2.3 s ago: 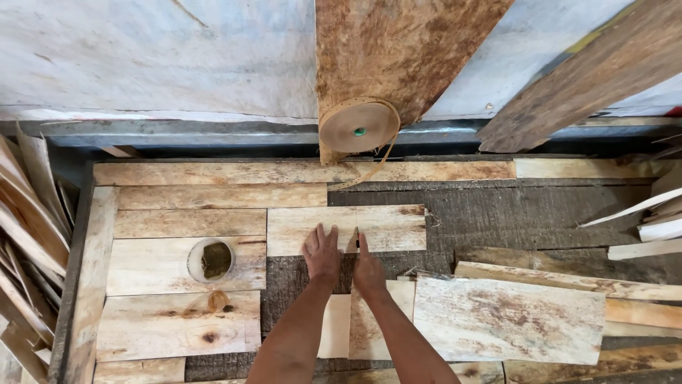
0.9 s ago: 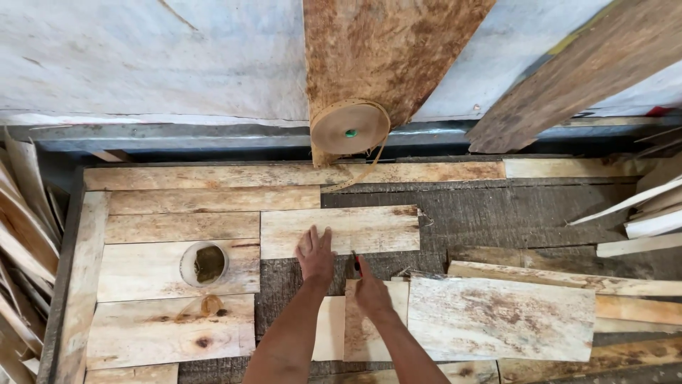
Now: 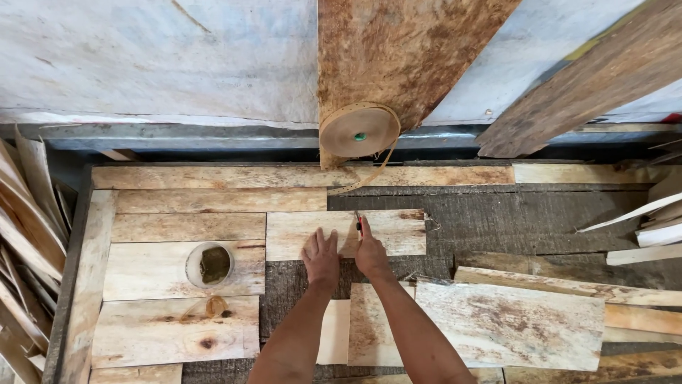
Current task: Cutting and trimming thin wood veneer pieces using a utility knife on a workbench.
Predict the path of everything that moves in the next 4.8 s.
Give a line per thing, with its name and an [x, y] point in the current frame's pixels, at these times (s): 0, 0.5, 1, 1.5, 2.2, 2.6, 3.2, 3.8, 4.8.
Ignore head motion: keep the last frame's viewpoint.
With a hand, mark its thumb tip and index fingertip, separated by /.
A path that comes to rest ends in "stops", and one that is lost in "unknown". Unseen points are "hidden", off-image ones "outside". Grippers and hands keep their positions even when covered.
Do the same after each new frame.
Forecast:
red utility knife: [359, 226] [358, 237] [357, 251] [359, 270] [414, 232] [424, 227] [418, 228] [360, 225] [355, 224]
right hand: [361, 241]/[367, 215] [361, 256]/[366, 228] [361, 273]/[365, 243] [360, 295]/[370, 264] [409, 240]/[416, 237] [416, 233]/[420, 234] [418, 234]/[421, 231] [361, 232]/[366, 220] [358, 235]/[364, 220]

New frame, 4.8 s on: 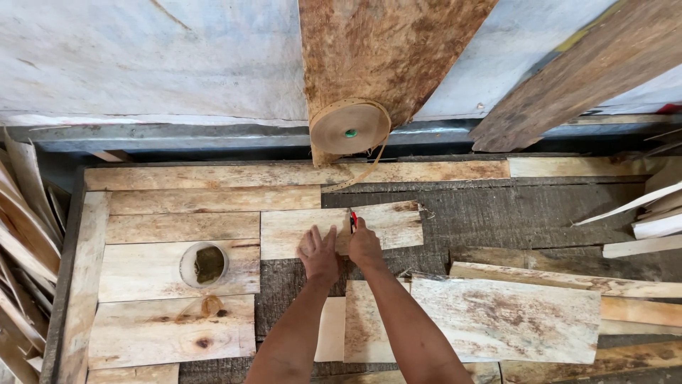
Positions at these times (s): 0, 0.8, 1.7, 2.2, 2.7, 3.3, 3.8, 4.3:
red utility knife: [353, 222] [356, 253] [427, 223] [419, 219] [380, 186] [385, 184] [405, 173] [405, 180]
small veneer piece with a dark brown streak: [388, 225] [388, 225] [392, 225] [401, 224] [406, 200] stops
left hand: [334, 259]/[332, 226] [328, 260]/[331, 228] [332, 256]/[333, 225] [334, 256]/[334, 226] [339, 253]/[336, 225] [337, 234]/[335, 228] stops
right hand: [355, 233]/[362, 218] [356, 267]/[360, 252] [411, 234]/[424, 233] [409, 225]/[417, 224] [362, 185]/[371, 187] [379, 173]/[377, 174] [405, 162]/[404, 160] [400, 170]/[395, 170]

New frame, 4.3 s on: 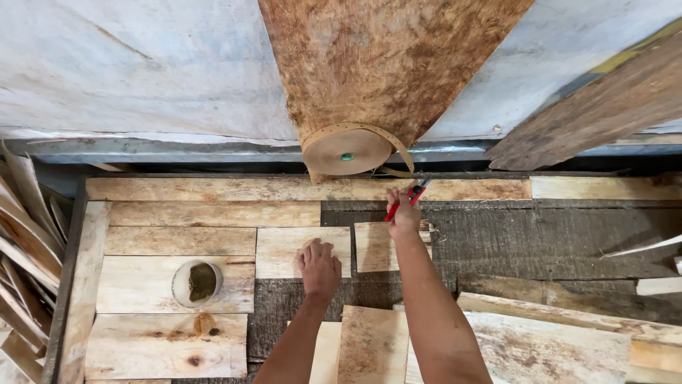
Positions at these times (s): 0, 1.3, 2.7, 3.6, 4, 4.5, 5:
red utility knife: [409, 198] [446, 268] [430, 261] [429, 262] [428, 257] [425, 239] [419, 231]
small veneer piece with a dark brown streak: [387, 246] [405, 260] [376, 270] [376, 264] [374, 263] [373, 236] [368, 229]
left hand: [334, 258]/[329, 247] [330, 258]/[326, 242] [344, 254]/[335, 249] [347, 261]/[345, 252] [344, 259]/[337, 250] [322, 242]/[316, 228] [327, 231]/[318, 213]
right hand: [404, 188]/[399, 188] [435, 263]/[434, 269] [410, 262]/[412, 266] [413, 261]/[415, 262] [411, 261]/[413, 255] [410, 243]/[411, 239] [404, 237]/[408, 232]

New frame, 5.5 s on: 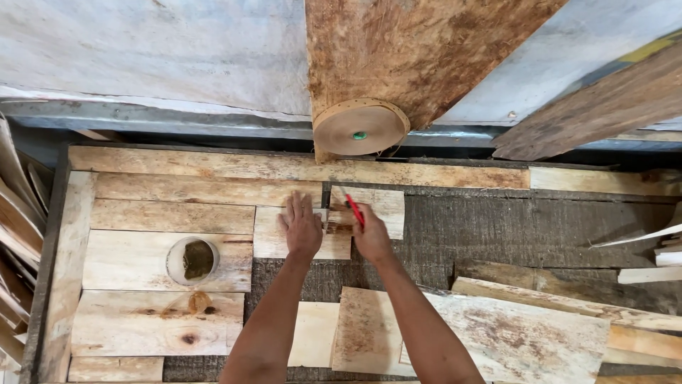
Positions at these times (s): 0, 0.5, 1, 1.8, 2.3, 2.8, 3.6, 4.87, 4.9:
red utility knife: [355, 210] [330, 205] [328, 204] [355, 211] [384, 219] [342, 252] [371, 243] [414, 212] [414, 212]
left hand: [317, 215]/[307, 193] [316, 216]/[307, 195] [316, 217]/[307, 194] [315, 217]/[308, 196] [312, 222]/[315, 209] [313, 222]/[316, 209] [316, 220]/[316, 211] [315, 220]/[321, 206] [315, 220]/[321, 206]
right hand: [356, 221]/[359, 208] [333, 216]/[331, 193] [334, 221]/[332, 197] [351, 219]/[356, 201] [379, 224]/[385, 220] [347, 262]/[345, 248] [367, 248]/[368, 248] [397, 220]/[404, 217] [396, 220]/[404, 217]

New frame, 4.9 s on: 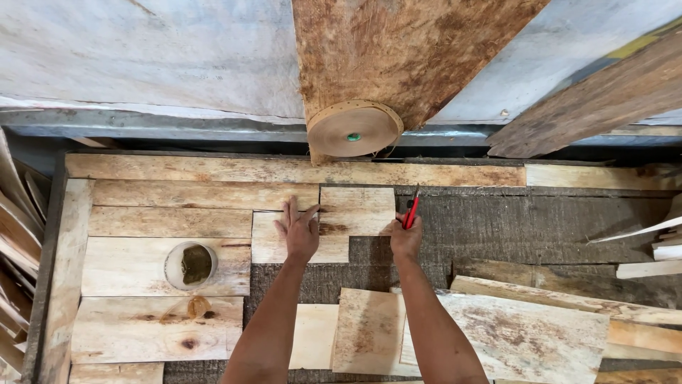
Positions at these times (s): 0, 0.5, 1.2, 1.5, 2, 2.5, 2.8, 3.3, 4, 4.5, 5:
red utility knife: [411, 211] [430, 206] [432, 208] [420, 219] [408, 211] [416, 189] [414, 185] [412, 180] [405, 178] stops
small veneer piece with a dark brown streak: [357, 211] [370, 214] [358, 223] [351, 209] [353, 204] [363, 190] [362, 187] [361, 186] stops
left hand: [313, 221]/[318, 207] [310, 208]/[308, 201] [341, 224]/[342, 220] [334, 220]/[332, 218] [334, 220]/[335, 224] [317, 221]/[315, 206] [327, 226]/[321, 203] [334, 229]/[318, 203] [333, 229]/[321, 198] stops
right hand: [394, 220]/[402, 216] [409, 216]/[416, 211] [412, 215]/[415, 211] [409, 218]/[406, 218] [390, 215]/[393, 210] [397, 198]/[400, 193] [397, 193]/[398, 190] [396, 190]/[397, 184] [392, 188]/[393, 180] stops

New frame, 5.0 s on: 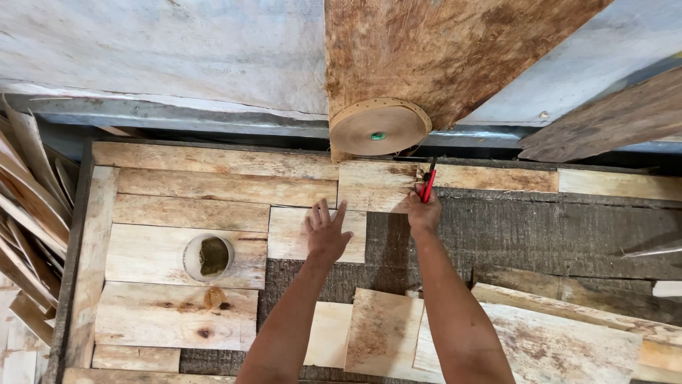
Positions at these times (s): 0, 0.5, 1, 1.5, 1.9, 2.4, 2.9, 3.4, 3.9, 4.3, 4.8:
red utility knife: [428, 182] [409, 200] [371, 206] [370, 204] [373, 206] [379, 204] [369, 190] [363, 185] [361, 185] stops
left hand: [353, 234]/[343, 200] [353, 235]/[343, 201] [353, 236]/[344, 202] [338, 230]/[349, 198] [352, 237]/[356, 196] [365, 241]/[355, 194] [363, 233]/[356, 193] [362, 230]/[356, 194] [364, 230]/[356, 195] [361, 229]/[356, 194] [356, 228]/[356, 200]
right hand: [413, 194]/[416, 185] [406, 204]/[413, 193] [375, 221]/[377, 196] [376, 222]/[377, 196] [379, 221]/[378, 197] [382, 212]/[379, 192] [377, 196]/[371, 183] [376, 190]/[365, 181] [375, 191]/[365, 181] [373, 190]/[363, 179] [379, 186]/[361, 176]

